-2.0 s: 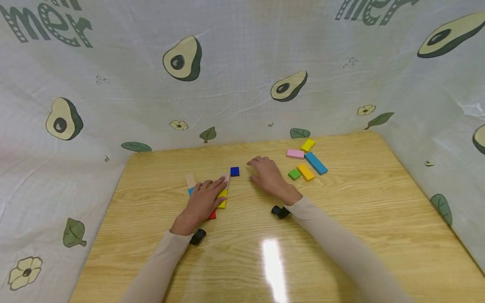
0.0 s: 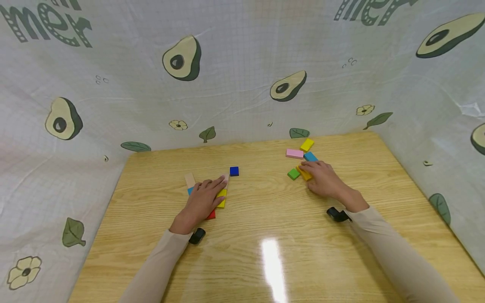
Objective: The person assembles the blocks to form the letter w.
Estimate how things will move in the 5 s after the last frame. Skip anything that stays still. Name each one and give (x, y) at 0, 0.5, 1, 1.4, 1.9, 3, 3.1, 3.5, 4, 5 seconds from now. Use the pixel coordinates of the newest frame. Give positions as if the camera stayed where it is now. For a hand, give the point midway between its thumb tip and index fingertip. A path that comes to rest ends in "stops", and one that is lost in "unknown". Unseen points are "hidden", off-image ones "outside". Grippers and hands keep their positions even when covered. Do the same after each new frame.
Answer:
orange rectangular block: (305, 173) (305, 173) (305, 173) (303, 171) (277, 171) (248, 182) stops
right hand: (307, 175) (309, 174) (307, 173) (305, 171) (279, 173) (248, 185) (247, 185) (246, 185) (244, 184) (278, 172)

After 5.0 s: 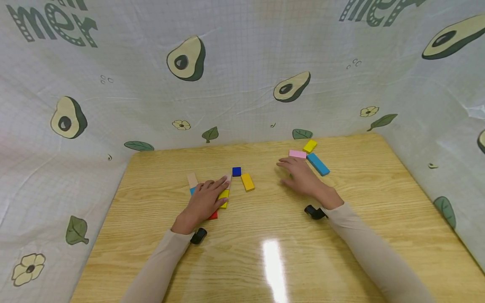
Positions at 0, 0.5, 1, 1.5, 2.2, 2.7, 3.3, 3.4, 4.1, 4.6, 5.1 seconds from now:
pink rectangular block: (298, 154) (298, 154) (295, 154) (292, 156) (291, 156) (293, 159) (278, 174) (276, 179) (262, 200) (258, 203) (255, 201)
right hand: (281, 173) (300, 161) (303, 161) (299, 162) (296, 156) (294, 159) (279, 176) (277, 180) (262, 203) (257, 205) (255, 204)

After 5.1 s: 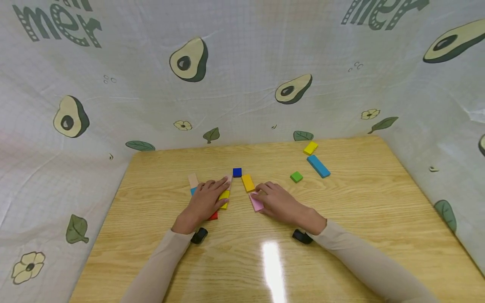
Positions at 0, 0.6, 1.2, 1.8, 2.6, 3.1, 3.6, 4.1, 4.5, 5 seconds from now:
green square block: (296, 177) (296, 177) (296, 177) (296, 177) (295, 177) (292, 181) (278, 196) (270, 208) stops
left hand: (229, 194) (229, 193) (247, 195) (256, 195) stops
right hand: (255, 205) (253, 204) (268, 196) (292, 183) (296, 180) (294, 183) (280, 197) (272, 210) (271, 211) (279, 203)

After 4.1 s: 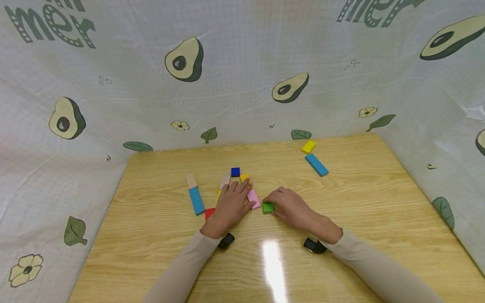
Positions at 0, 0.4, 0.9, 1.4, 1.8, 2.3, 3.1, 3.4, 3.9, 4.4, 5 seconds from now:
long light blue block: (317, 164) (317, 164) (317, 164) (317, 164) (314, 165) (312, 166) (311, 167) (309, 168) (294, 179) (285, 188) (280, 192)
right hand: (270, 210) (270, 210) (277, 202) (311, 173) (320, 172) (317, 170) (314, 168) (312, 169) (296, 182) (287, 191) (282, 195)

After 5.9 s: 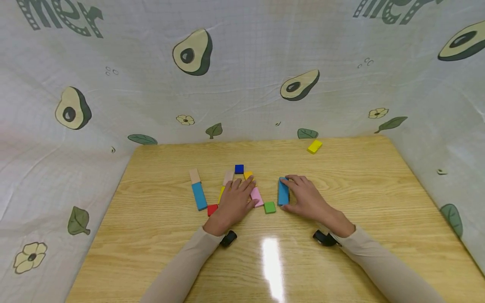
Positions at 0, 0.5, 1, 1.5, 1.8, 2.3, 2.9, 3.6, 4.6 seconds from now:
yellow rectangular block: (314, 146) (314, 146) (314, 146) (314, 146) (314, 146) (313, 147) (313, 148) (311, 148) (293, 167)

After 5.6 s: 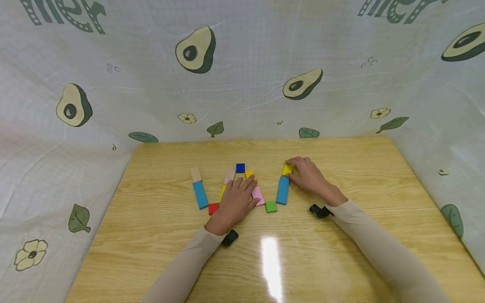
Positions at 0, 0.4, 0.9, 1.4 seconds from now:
right hand: (288, 168) (288, 170) (290, 170) (305, 171)

